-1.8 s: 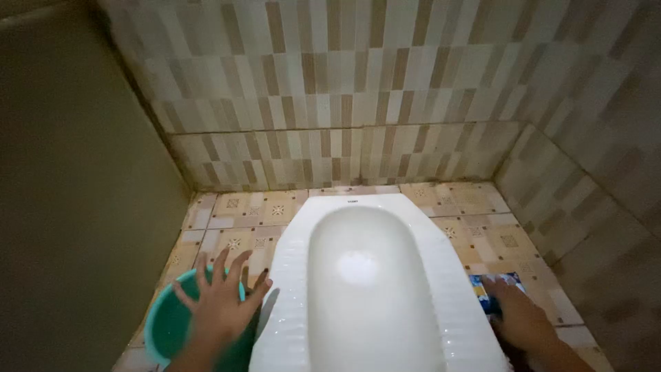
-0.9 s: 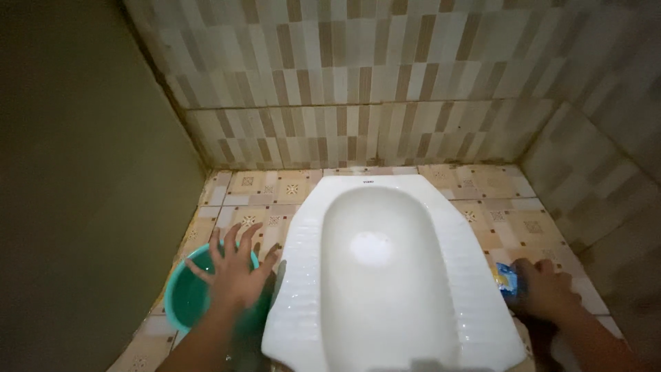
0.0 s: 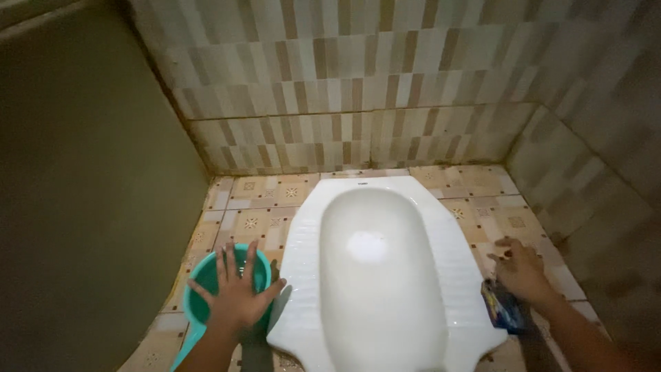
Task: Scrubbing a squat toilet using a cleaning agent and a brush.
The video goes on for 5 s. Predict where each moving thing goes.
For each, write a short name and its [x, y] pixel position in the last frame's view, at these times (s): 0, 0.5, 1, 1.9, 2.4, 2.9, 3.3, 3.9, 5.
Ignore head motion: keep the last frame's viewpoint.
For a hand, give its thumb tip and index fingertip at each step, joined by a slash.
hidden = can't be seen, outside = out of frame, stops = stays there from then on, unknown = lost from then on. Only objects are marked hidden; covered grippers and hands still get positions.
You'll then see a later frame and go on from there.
blue detergent sachet: [503, 307] [508, 301] [488, 241] [493, 223] [483, 230] [495, 232] [481, 256] [345, 259] [361, 161]
left hand: [286, 284]/[250, 245] [290, 284]/[253, 247] [290, 284]/[253, 245] [290, 272]/[254, 235] [291, 268]/[255, 231] stops
right hand: [494, 265]/[502, 244] [515, 313]/[499, 288] [486, 249]/[497, 263] [490, 227]/[490, 241] [487, 240]/[485, 250] [499, 239]/[501, 244] [485, 252]/[484, 234] [352, 251]/[361, 260] [364, 174]/[368, 181]

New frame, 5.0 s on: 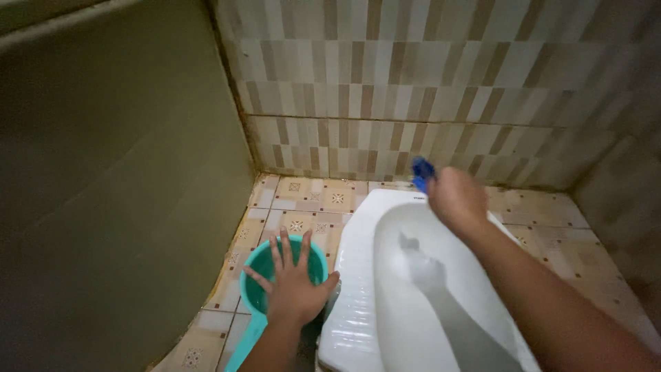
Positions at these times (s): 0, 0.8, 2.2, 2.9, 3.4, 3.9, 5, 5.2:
blue detergent sachet: [423, 175] [431, 183] [498, 251] [466, 246] [445, 214] [455, 202] [583, 278] [534, 270]
right hand: [427, 189]/[429, 198] [440, 190]/[447, 200] [498, 253]/[503, 256] [475, 250]/[477, 255] [453, 224]/[452, 212] [462, 215]/[458, 207] [591, 292]/[597, 292] [538, 287]/[544, 266]

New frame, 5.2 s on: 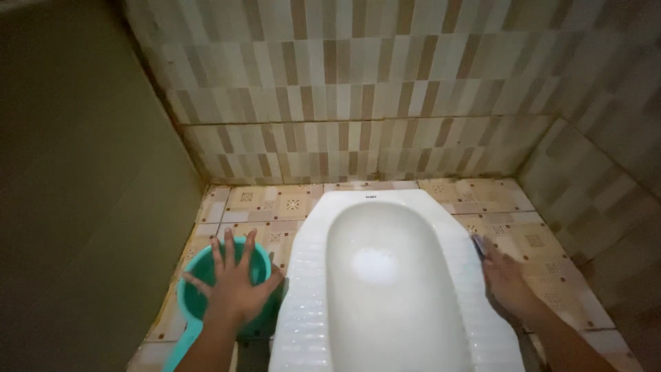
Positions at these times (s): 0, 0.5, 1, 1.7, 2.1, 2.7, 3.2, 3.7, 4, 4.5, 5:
blue detergent sachet: [480, 247] [535, 288] stops
pink and white toilet brush: hidden outside outside outside outside outside outside outside [640, 323] [557, 298] [506, 283]
left hand: [285, 275]/[250, 233] [289, 273]/[253, 231] [340, 249]/[306, 172] unknown
right hand: [486, 262]/[491, 242] [529, 284]/[541, 271] [603, 222]/[603, 192] outside outside outside/[614, 335] outside outside outside/[640, 341] [571, 318]/[553, 299] [521, 286]/[505, 270]

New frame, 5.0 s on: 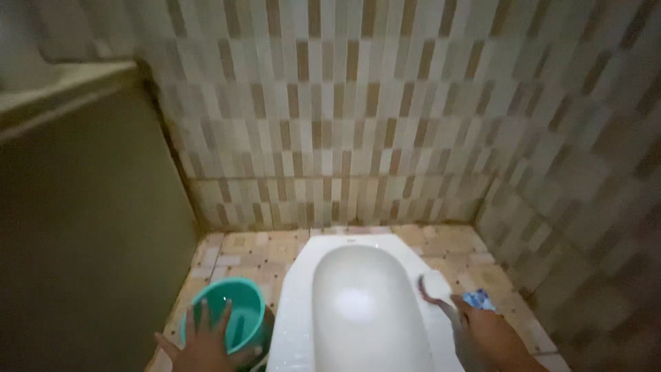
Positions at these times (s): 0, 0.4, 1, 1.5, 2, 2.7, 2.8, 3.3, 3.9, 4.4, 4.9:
pink and white toilet brush: [458, 316] [413, 307] [404, 329] [390, 335] [385, 331] [345, 328] [343, 311] [379, 317] [340, 303] [343, 304] [344, 283]
left hand: [260, 348]/[228, 301] [265, 314]/[231, 278] [274, 319]/[246, 283] [271, 314]/[245, 280] [270, 315]/[245, 279] [270, 312]/[244, 277] [269, 312]/[245, 276] [270, 315]/[241, 281] [270, 311]/[243, 276] [259, 299]/[231, 272] [214, 334]/[205, 350]
right hand: [464, 315]/[454, 304] [441, 339]/[432, 317] [413, 365]/[404, 342] [383, 361]/[377, 354] [394, 371]/[386, 334] [350, 333]/[343, 341] [353, 325]/[345, 338] [397, 337]/[387, 338] [356, 313]/[354, 314] [363, 325]/[355, 322] [363, 299]/[361, 293]

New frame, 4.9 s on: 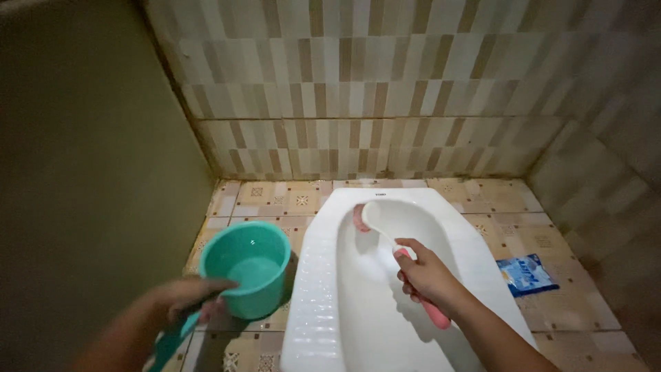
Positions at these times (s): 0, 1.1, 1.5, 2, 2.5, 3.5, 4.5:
pink and white toilet brush: [401, 255] [385, 260] [369, 251] [364, 272] [374, 236] [371, 230] [412, 213]
green plastic water dipper: [242, 271] [270, 235] [245, 257] [240, 260] stops
left hand: [233, 285]/[225, 301] [257, 231]/[255, 247] [225, 258]/[228, 280] [280, 239]/[257, 211] [288, 243]/[255, 212] stops
right hand: [395, 255]/[392, 247] [372, 264]/[363, 252] [363, 257]/[352, 243] [361, 273]/[350, 265] [368, 242]/[368, 237] [370, 226]/[368, 209] [411, 212]/[411, 207]

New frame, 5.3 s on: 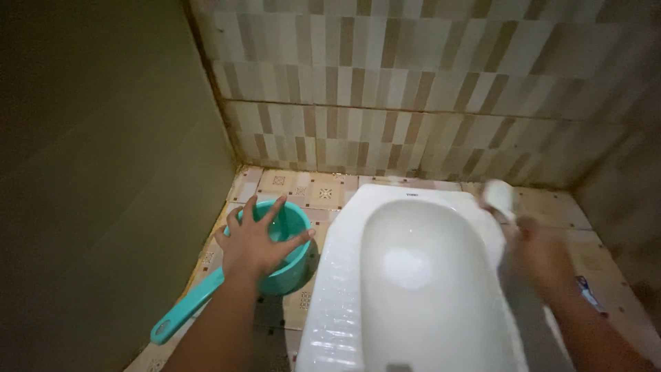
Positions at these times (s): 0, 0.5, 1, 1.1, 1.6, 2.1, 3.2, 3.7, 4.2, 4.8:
pink and white toilet brush: [521, 232] [512, 240] [524, 238] [509, 245] [510, 249] [526, 250] [443, 269] [406, 296] [424, 238] [419, 251]
right hand: [515, 234]/[517, 227] [511, 253]/[516, 235] [520, 238]/[519, 222] [508, 254]/[507, 233] [507, 255]/[508, 235] [526, 253]/[525, 245] [436, 276]/[431, 264] [414, 296]/[403, 282] [428, 240]/[421, 232] [450, 239]/[450, 221]

